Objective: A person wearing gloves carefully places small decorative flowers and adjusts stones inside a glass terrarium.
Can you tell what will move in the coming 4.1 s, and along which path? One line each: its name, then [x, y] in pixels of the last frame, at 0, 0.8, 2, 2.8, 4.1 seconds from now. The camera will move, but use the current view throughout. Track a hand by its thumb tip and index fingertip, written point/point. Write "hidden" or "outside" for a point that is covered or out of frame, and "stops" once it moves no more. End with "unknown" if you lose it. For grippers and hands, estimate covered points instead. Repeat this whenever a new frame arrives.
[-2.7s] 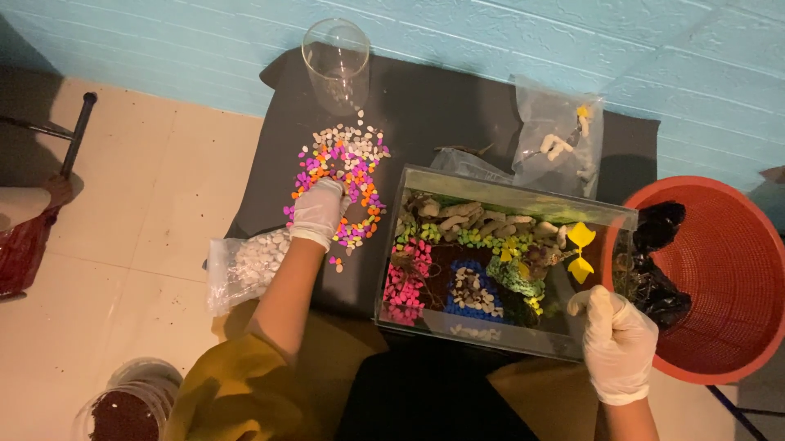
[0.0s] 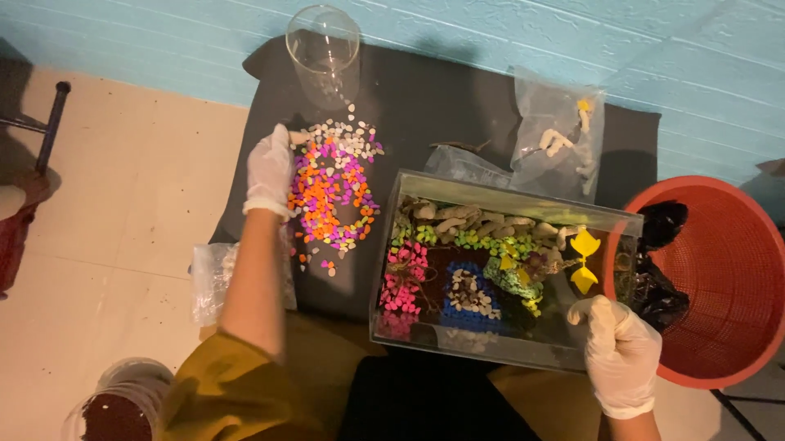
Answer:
left hand: [290, 144]/[287, 137] [303, 147]/[296, 141] [292, 192]/[288, 191] [261, 171]/[270, 178] [320, 207]/[318, 214]
right hand: [599, 300]/[574, 328] [593, 299]/[571, 324] [586, 297]/[567, 319] stops

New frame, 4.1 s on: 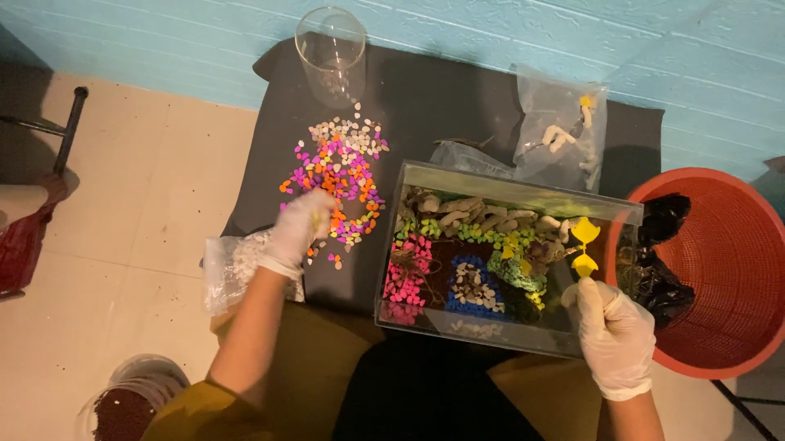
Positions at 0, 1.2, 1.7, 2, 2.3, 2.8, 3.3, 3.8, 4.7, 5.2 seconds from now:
handful of yellow pebbles: [316, 218] [364, 283] [528, 265] [517, 266] [474, 240] hidden hidden hidden hidden hidden
left hand: [328, 203]/[326, 210] [341, 260]/[358, 254] [516, 241]/[550, 231] [501, 245]/[530, 238] [455, 219]/[480, 217] [481, 247]/[495, 273] [489, 252]/[495, 280] [492, 270]/[503, 294] [495, 280]/[507, 300] [502, 278]/[515, 298]
right hand: [586, 285]/[568, 309] [513, 335]/[511, 305] [549, 278]/[541, 270] [603, 297]/[591, 292] [610, 310]/[598, 305] [608, 316]/[604, 316] [614, 328]/[601, 318] [601, 341]/[596, 329] [610, 326]/[597, 332] [562, 319]/[546, 298]

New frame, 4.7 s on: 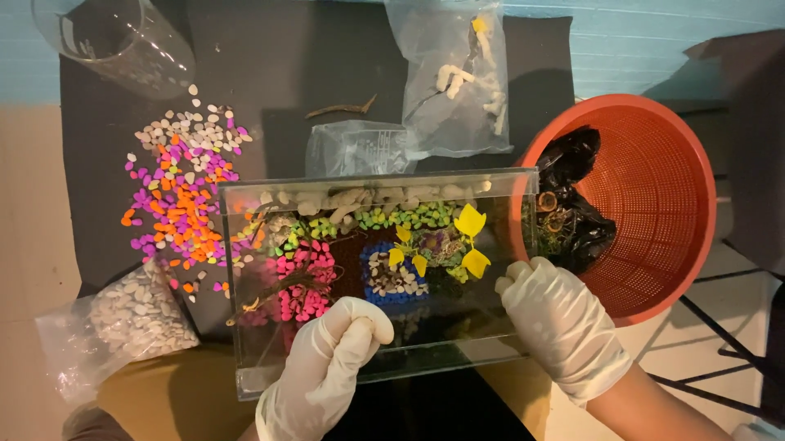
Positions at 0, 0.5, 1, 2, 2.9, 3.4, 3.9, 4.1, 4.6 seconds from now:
handful of yellow pebbles: hidden hidden hidden [364, 319] [327, 326] [328, 322] [329, 318] hidden hidden
left hand: [365, 323]/[389, 336] [369, 324]/[395, 337] [365, 321]/[392, 335] [342, 287]/[395, 271] [301, 282]/[354, 232] [317, 281]/[376, 238] [302, 277]/[344, 291] [312, 287]/[305, 350] [404, 366]/[396, 380]
right hand: [533, 292]/[520, 302] [486, 294]/[467, 273] [507, 315]/[487, 287] [387, 340]/[363, 321] [350, 289]/[334, 306] [371, 297]/[363, 304] [458, 350]/[440, 331] [501, 322]/[497, 332] [551, 278]/[530, 271]

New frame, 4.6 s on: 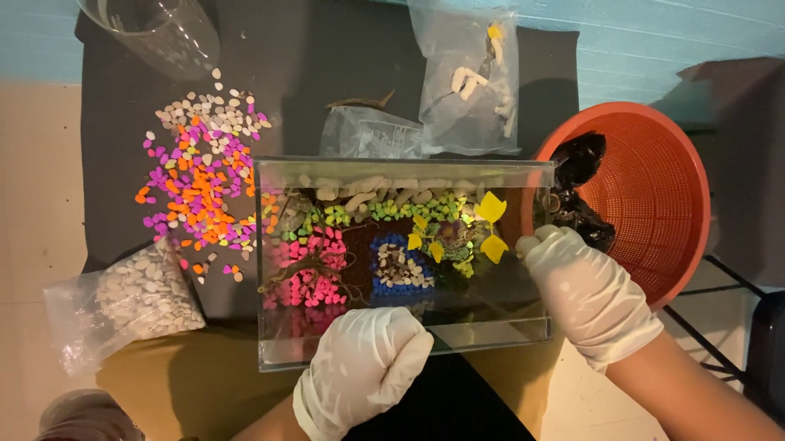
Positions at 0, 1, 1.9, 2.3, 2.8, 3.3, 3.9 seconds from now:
left hand: [420, 338]/[410, 355] [398, 341]/[395, 359] [345, 258]/[377, 265] [360, 269]/[354, 327] [356, 259]/[354, 320] stops
right hand: [552, 272]/[532, 265] [575, 265]/[539, 223] [451, 303]/[427, 285] [533, 292]/[513, 291] [540, 275]/[532, 281] [529, 274]/[519, 278] [520, 287]/[495, 276]

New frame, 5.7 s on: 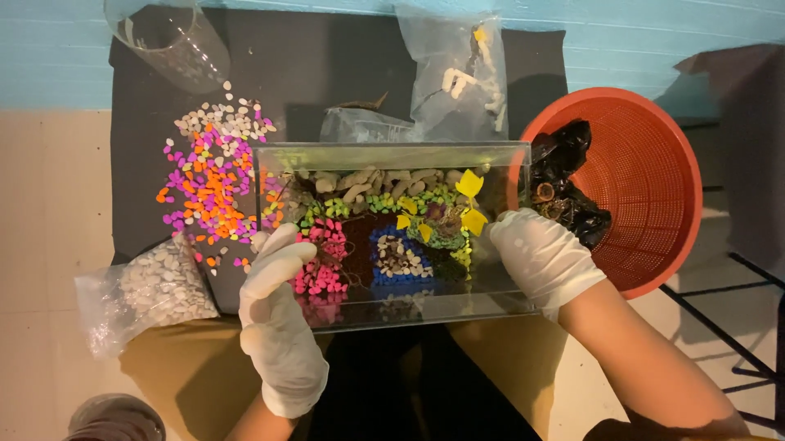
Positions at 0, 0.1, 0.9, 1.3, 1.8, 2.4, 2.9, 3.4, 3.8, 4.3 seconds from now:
left hand: [292, 267]/[257, 233] [251, 326]/[294, 258] [258, 346]/[336, 283] [274, 314]/[323, 326] [261, 310]/[314, 343] [132, 286]/[73, 253] [221, 260]/[204, 232] [208, 234]/[195, 210] [209, 207]/[213, 210] [215, 208]/[216, 216]
right hand: [486, 252]/[499, 244] [486, 245]/[501, 242] [573, 254]/[573, 219] [560, 251]/[526, 279] [474, 244]/[492, 262] [480, 247]/[497, 267] [483, 236]/[500, 259] [484, 233]/[502, 258] [481, 237]/[496, 254] [483, 237]/[495, 247]

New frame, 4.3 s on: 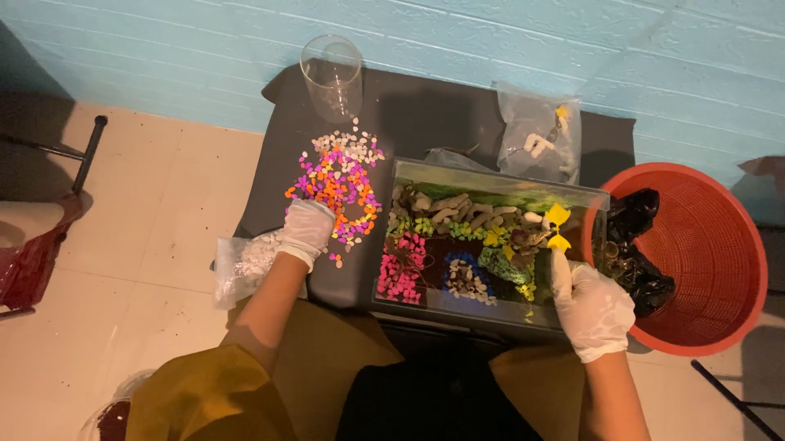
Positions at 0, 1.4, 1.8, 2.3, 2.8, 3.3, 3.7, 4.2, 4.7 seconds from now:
few yellow pebbles: hidden hidden [334, 211] [327, 204] [320, 197] [313, 190] [313, 196] [313, 202] [313, 207]
left hand: [321, 213]/[319, 220] [364, 212]/[357, 218] [332, 200]/[335, 196] [344, 219]/[356, 215] [341, 217]/[345, 223] [305, 174]/[319, 177] [308, 212]/[313, 215] [324, 206]/[317, 217] [311, 195]/[319, 197]

